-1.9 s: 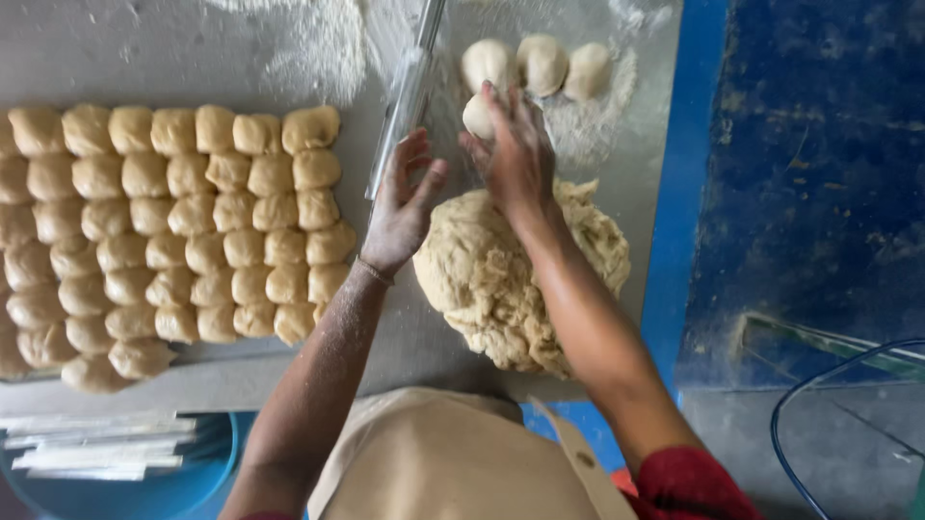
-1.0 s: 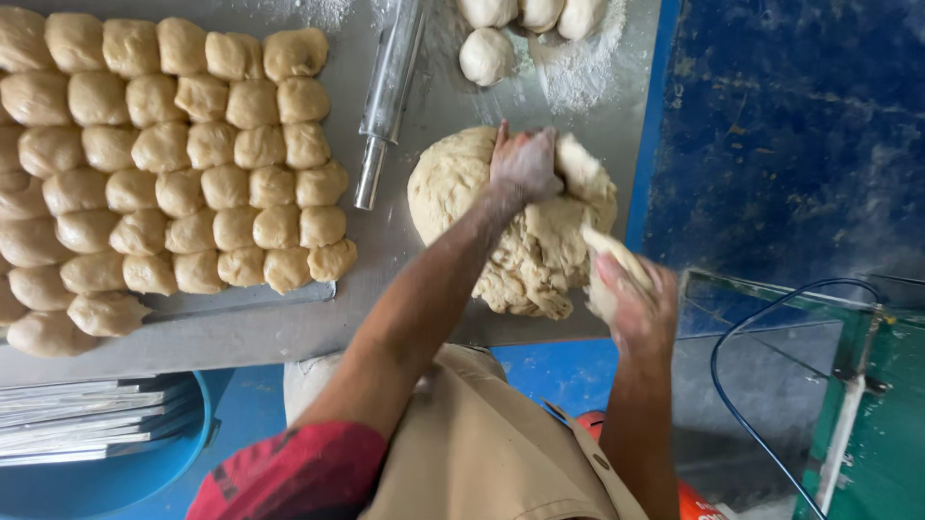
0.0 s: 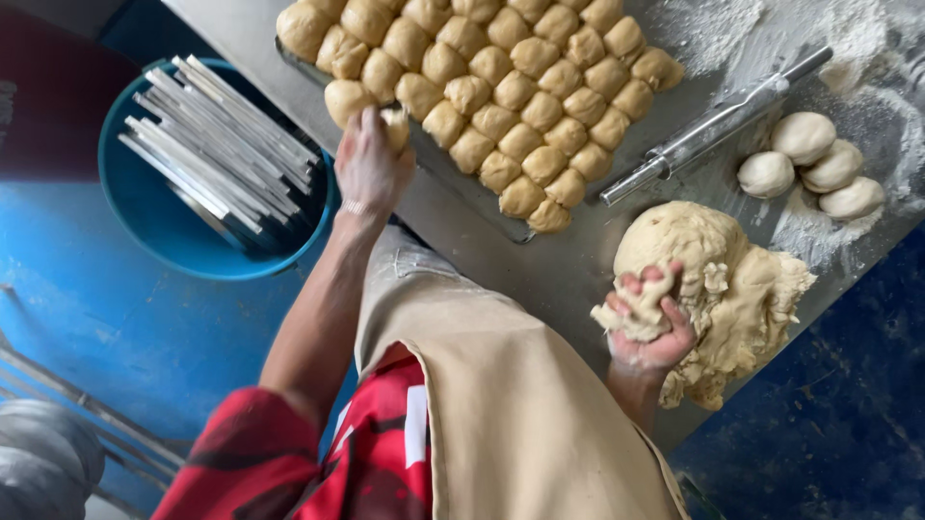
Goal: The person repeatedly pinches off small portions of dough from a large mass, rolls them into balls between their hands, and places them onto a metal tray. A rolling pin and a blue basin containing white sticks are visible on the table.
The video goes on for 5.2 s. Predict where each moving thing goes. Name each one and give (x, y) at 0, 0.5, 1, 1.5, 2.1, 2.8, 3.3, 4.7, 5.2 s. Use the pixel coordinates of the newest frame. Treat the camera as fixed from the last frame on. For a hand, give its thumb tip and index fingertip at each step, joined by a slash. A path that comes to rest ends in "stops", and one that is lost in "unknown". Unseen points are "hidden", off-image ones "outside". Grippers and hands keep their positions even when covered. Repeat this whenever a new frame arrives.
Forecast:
white dough ball: (640, 306) (555, 329) (594, 281) (676, 287) (638, 269) (690, 220) (692, 222) (691, 295) (703, 303)
tan dough portion: (390, 130) (505, 188) (605, 248) (622, 241) (677, 298) hidden hidden hidden hidden
left hand: (405, 150)/(380, 119) (473, 169)/(511, 156) (573, 243)/(577, 228) (583, 242)/(594, 232) (629, 302)/(651, 266) (694, 215)/(707, 204) (699, 223)/(710, 211) (681, 300)/(731, 293) (723, 326)/(757, 288)
right hand: (676, 301)/(675, 267) (556, 326)/(550, 307) (568, 269)/(576, 276) (708, 307)/(700, 268) (635, 284)/(664, 248) (631, 271)/(659, 254) (698, 385)/(696, 365) (683, 309)/(722, 285) (682, 335)/(724, 293)

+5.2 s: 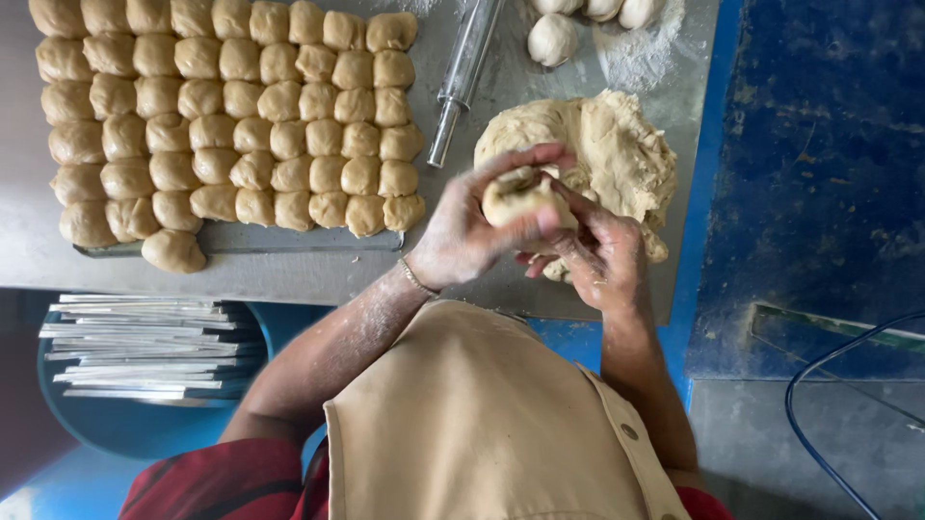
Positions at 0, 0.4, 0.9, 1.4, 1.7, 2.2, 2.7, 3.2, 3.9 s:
white dough ball: (523, 202) (526, 226) (527, 191) (536, 183) (534, 168) (646, 51) (585, 43) stops
white dough ball: hidden hidden hidden hidden hidden hidden hidden (624, 189) (623, 234)
tan dough portion: (173, 251) (173, 251) (173, 251) (173, 251) (173, 251) (173, 251) (173, 251) (173, 251) (169, 287)
left hand: (534, 213)/(546, 158) (539, 232)/(547, 188) (565, 177)/(540, 113) (545, 139)/(569, 109) (544, 105)/(561, 84) (551, 57)/(539, 23) (596, 204)/(576, 108) (602, 193)/(603, 156) (213, 261)/(188, 262)
right hand: (545, 234)/(552, 174) (553, 230)/(564, 210) (528, 225)/(546, 187) (543, 227)/(575, 186) (542, 205)/(571, 166) (601, 62)/(667, 23) (576, 126)/(576, 131) (621, 172)/(627, 183) (662, 221)/(625, 197)

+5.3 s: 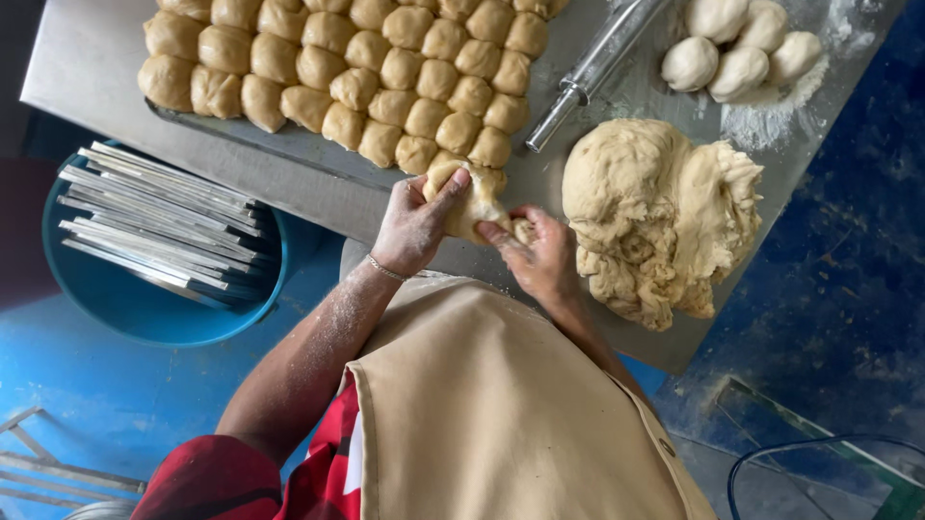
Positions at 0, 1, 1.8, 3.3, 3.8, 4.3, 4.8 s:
white dough ball: (513, 228) (685, 165) (713, 193) (656, 241) (613, 263) (632, 228) (670, 215)
tan dough portion: (460, 196) (702, 144) hidden hidden hidden hidden hidden
left hand: (467, 184)/(479, 183) (690, 161)/(699, 154) (712, 194)/(716, 174) (636, 282)/(691, 201) (660, 300)/(703, 234) (705, 212)/(720, 168) (726, 199)/(751, 172)
right hand: (492, 226)/(506, 223) (697, 190)/(696, 194) (742, 286)/(804, 274) (654, 279)/(691, 216) (638, 279)/(665, 261) (617, 262)/(641, 234) (638, 253)/(704, 230)

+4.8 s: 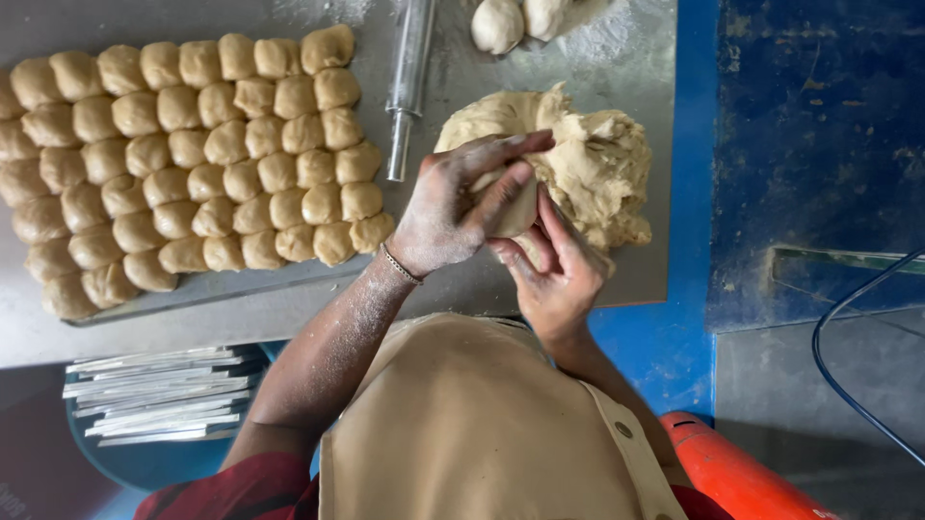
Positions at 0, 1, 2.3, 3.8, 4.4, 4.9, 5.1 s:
white dough ball: (497, 25) (484, 40) (515, 34) stops
white dough ball: (507, 202) (586, 30) (599, 23) stops
white dough ball: hidden hidden (746, 224) (486, 327) (496, 274) (495, 291) (467, 297)
tan dough portion: (371, 231) (371, 231) (371, 231) hidden (390, 245) (286, 298) (289, 312)
left hand: (519, 178)/(533, 137) (561, 69)/outside (614, 203)/(612, 151) (427, 247)/(430, 241) (379, 264)/(404, 249) (299, 308)/(292, 280) (283, 316)/(299, 286)
right hand: (502, 250)/(543, 199) (571, 43)/outside (714, 241)/(710, 235) (503, 305)/(484, 294) (499, 249)/(487, 241) (495, 267)/(478, 259) (445, 289)/(440, 267)

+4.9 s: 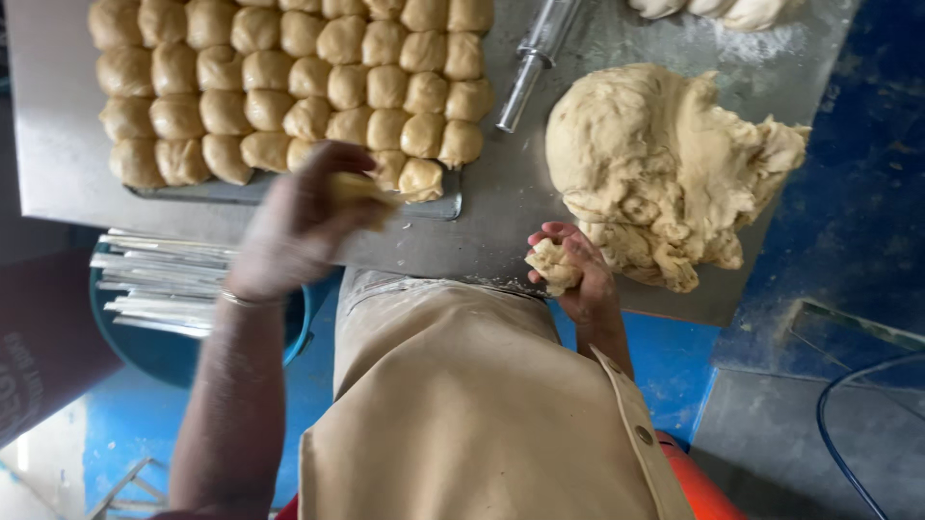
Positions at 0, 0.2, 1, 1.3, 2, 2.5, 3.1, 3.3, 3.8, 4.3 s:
white dough ball: (555, 264) (525, 261) (491, 226) (530, 176) (531, 224) (704, 143) (722, 162) (726, 184) (604, 227) (596, 211)
tan dough portion: (361, 199) (347, 216) (421, 179) (464, 174) (514, 214) hidden hidden hidden hidden hidden
left hand: (370, 215)/(369, 182) (341, 218)/(361, 193) (431, 169)/(447, 168) (474, 202)/(484, 167) (524, 259)/(575, 194) (687, 166)/(719, 124) (736, 136)/(747, 131) (702, 203)/(717, 163) (580, 259)/(650, 211) (592, 253)/(633, 188)
right hand: (566, 240)/(548, 227) (506, 246)/(506, 222) (456, 218)/(482, 203) (526, 216)/(550, 158) (533, 243)/(543, 203) (671, 186)/(702, 179) (857, 332)/(869, 310) (674, 235)/(734, 199) (616, 237)/(629, 200) (596, 245)/(618, 193)

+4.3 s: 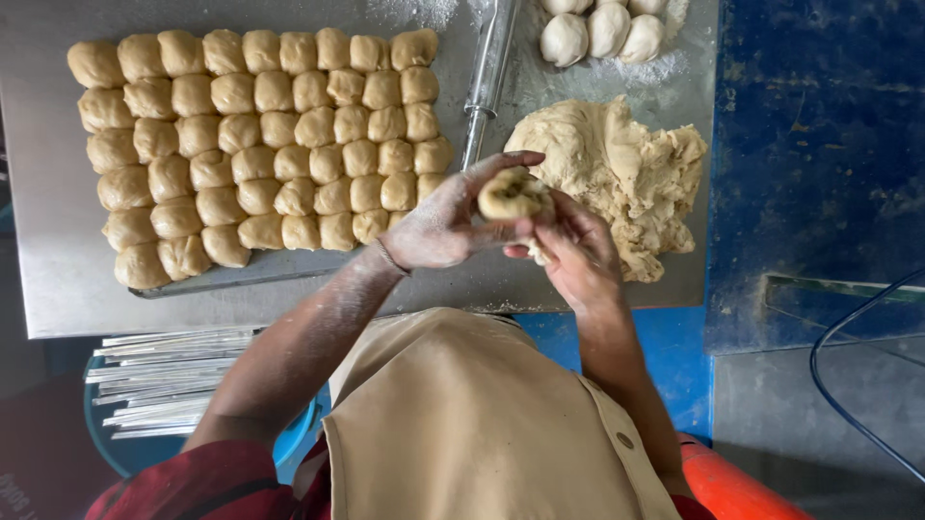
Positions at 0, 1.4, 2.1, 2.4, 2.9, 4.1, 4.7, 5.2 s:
steel rolling pin: (493, 49) (493, 49) (493, 49) (493, 49) (493, 49) (493, 49) (461, 14) hidden
white dough ball: (515, 196) (534, 168) (636, 109) (693, 42) outside hidden outside hidden
pale dough piece: hidden hidden hidden hidden hidden (908, 248) (641, 194) (584, 186)
left hand: (519, 226)/(535, 169) (533, 114)/(562, 83) (651, 44)/(655, 67) (626, 28)/(606, 7) (594, 83)/outside (682, 156)/(678, 121) (458, 5)/outside (441, 56)/(450, 29)
right hand: (525, 225)/(531, 181) (523, 217)/(567, 165) (585, 137)/(615, 91) (680, 46)/(721, 15) outside (762, 186)/(766, 196) (678, 176)/(645, 169) (608, 142)/(584, 157)

